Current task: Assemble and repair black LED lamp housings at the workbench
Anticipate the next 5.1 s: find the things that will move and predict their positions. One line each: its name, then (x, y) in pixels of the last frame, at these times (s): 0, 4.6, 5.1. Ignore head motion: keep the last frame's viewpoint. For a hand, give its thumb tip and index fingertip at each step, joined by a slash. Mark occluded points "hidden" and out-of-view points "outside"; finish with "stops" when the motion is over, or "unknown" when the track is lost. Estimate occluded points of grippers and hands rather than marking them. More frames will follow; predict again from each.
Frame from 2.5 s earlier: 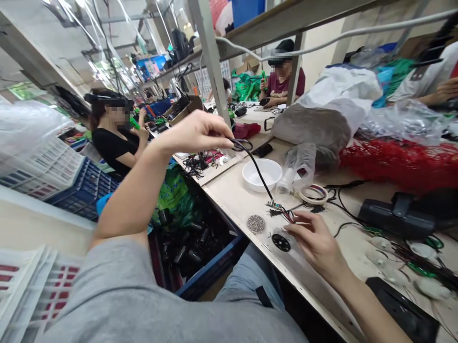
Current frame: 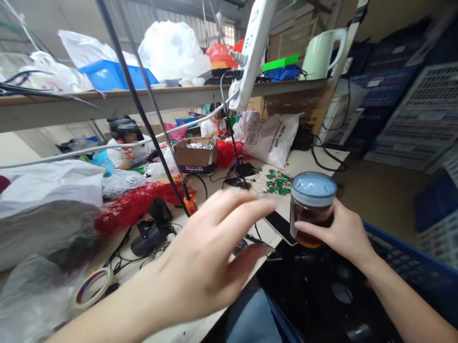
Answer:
left hand: (257, 245)/(297, 201) outside outside

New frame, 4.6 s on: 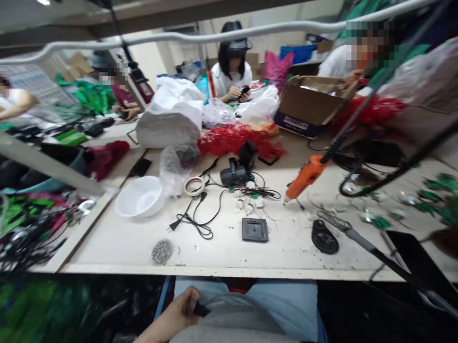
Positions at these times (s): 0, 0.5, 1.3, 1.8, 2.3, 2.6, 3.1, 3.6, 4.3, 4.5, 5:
black lamp housing body with wiring and cord: (234, 178) (234, 178) (231, 178) (230, 107) (215, 70) (230, 149) (212, 252) (218, 247) (229, 239) stops
black curved lamp housing cover: (234, 173) (234, 173) (232, 173) (235, 100) (222, 63) (233, 145) (213, 240) (219, 243) (230, 235) stops
orange electric screwdriver: (306, 177) (306, 177) (306, 177) (306, 177) (306, 177) (306, 177) (306, 177) (306, 177) (293, 180) (253, 209) (244, 231)
left hand: (201, 318)/(197, 302) (188, 318)/(198, 302) (182, 315)/(199, 290) (209, 232)/(213, 226) (233, 172)/(221, 142) (185, 315)/(234, 254) (215, 248)/(207, 225) (225, 260)/(213, 223) (230, 247)/(223, 220) stops

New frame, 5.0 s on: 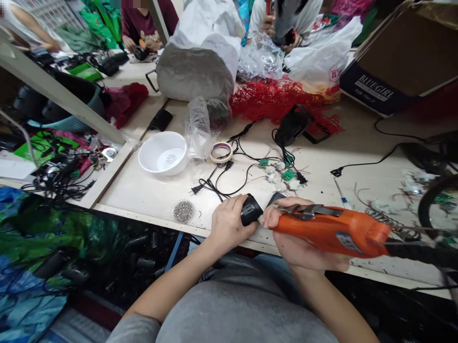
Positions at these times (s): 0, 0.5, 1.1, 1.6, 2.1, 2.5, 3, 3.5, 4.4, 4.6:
black lamp housing body with wiring and cord: (249, 212) (250, 213) (251, 213) (249, 215) (235, 227) (230, 229) (234, 222) (236, 220) (244, 218) (243, 219)
black curved lamp housing cover: (249, 209) (250, 209) (250, 209) (248, 212) (234, 223) (229, 225) (234, 217) (235, 216) (244, 212) (242, 213)
orange electric screwdriver: (333, 230) (303, 229) (293, 189) (266, 182) (260, 199) (214, 201) (263, 227) (250, 235) (386, 176) (386, 176)
left hand: (254, 219)/(249, 197) (250, 216)/(244, 203) (253, 219)/(245, 204) (251, 218)/(246, 206) (239, 238)/(231, 207) (235, 237)/(225, 213) (239, 235)/(227, 211) (234, 229)/(226, 211) (246, 233)/(229, 210) (242, 231)/(229, 209)
right hand: (355, 261)/(282, 205) (274, 224)/(263, 210) (330, 222)/(267, 183) (289, 206)/(247, 181) (297, 221)/(243, 192) (246, 218)/(217, 195) (261, 218)/(234, 205) (268, 252)/(227, 222) (283, 226)/(284, 196) (235, 236)/(252, 200)

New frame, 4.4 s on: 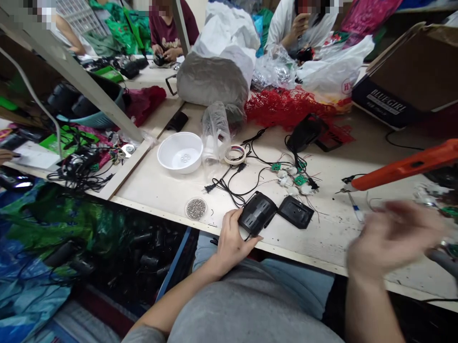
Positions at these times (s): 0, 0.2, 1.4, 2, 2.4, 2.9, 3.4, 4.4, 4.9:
black curved lamp housing cover: (258, 212) (257, 212) (298, 169) (294, 172) stops
left hand: (258, 233)/(243, 208) (255, 231)/(243, 207) (256, 228)/(237, 201) (259, 227)/(240, 198) (260, 226)/(243, 200) (261, 225)/(245, 199) (262, 227)/(243, 197) (269, 225)/(260, 204) (270, 222)/(267, 211)
right hand: (303, 224)/(301, 197) (250, 233)/(267, 200) (286, 178)/(308, 155) (261, 266)/(257, 273) (233, 247)/(227, 254) (239, 266)/(239, 265) (307, 246)/(306, 247) (281, 227)/(271, 226) (276, 203)/(273, 204)

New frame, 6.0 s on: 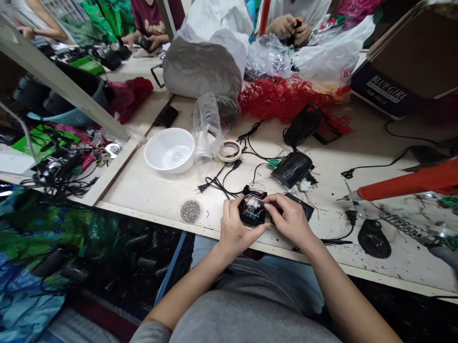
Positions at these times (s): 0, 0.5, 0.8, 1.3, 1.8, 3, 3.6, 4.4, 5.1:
left hand: (266, 221)/(244, 195) (268, 223)/(246, 195) (267, 222)/(247, 194) (266, 224)/(247, 195) (267, 225)/(248, 195) (270, 226)/(252, 196) (263, 227)/(251, 202) (250, 225)/(250, 214) (258, 226)/(265, 219)
right hand: (267, 202)/(264, 205) (265, 203)/(264, 207) (265, 202)/(265, 206) (266, 204)/(266, 208) (266, 202)/(264, 203) (267, 205)/(265, 208) (268, 209)/(264, 221) (298, 241)/(293, 229) (280, 223)/(269, 216)

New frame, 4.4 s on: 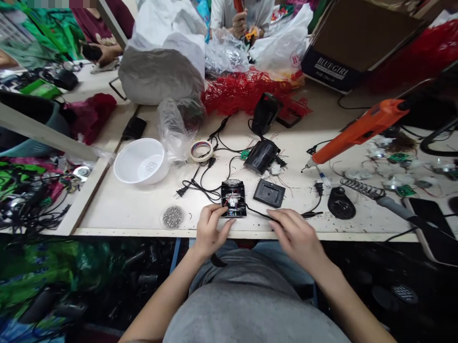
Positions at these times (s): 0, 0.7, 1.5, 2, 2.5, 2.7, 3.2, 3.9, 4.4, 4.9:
black curved lamp housing cover: (261, 156) (261, 156) (261, 156) (261, 156) (261, 156) (261, 156) (259, 156) (244, 165) (251, 164) (250, 168)
left hand: (230, 218)/(227, 207) (239, 217)/(244, 210) (241, 217)/(245, 209) (241, 217)/(243, 210) (235, 215)/(242, 208) (232, 216)/(240, 208) (236, 213)/(232, 204) (238, 220)/(217, 182) (244, 203)/(238, 194) (246, 212)/(242, 203)
right hand: (273, 222)/(266, 212) (256, 209)/(246, 206) (246, 209)/(249, 213) (248, 214)/(244, 218) (247, 216)/(247, 220) (250, 210)/(253, 210) (250, 168)/(262, 140) (250, 183)/(245, 147) (253, 180)/(254, 149) (252, 182)/(252, 152)

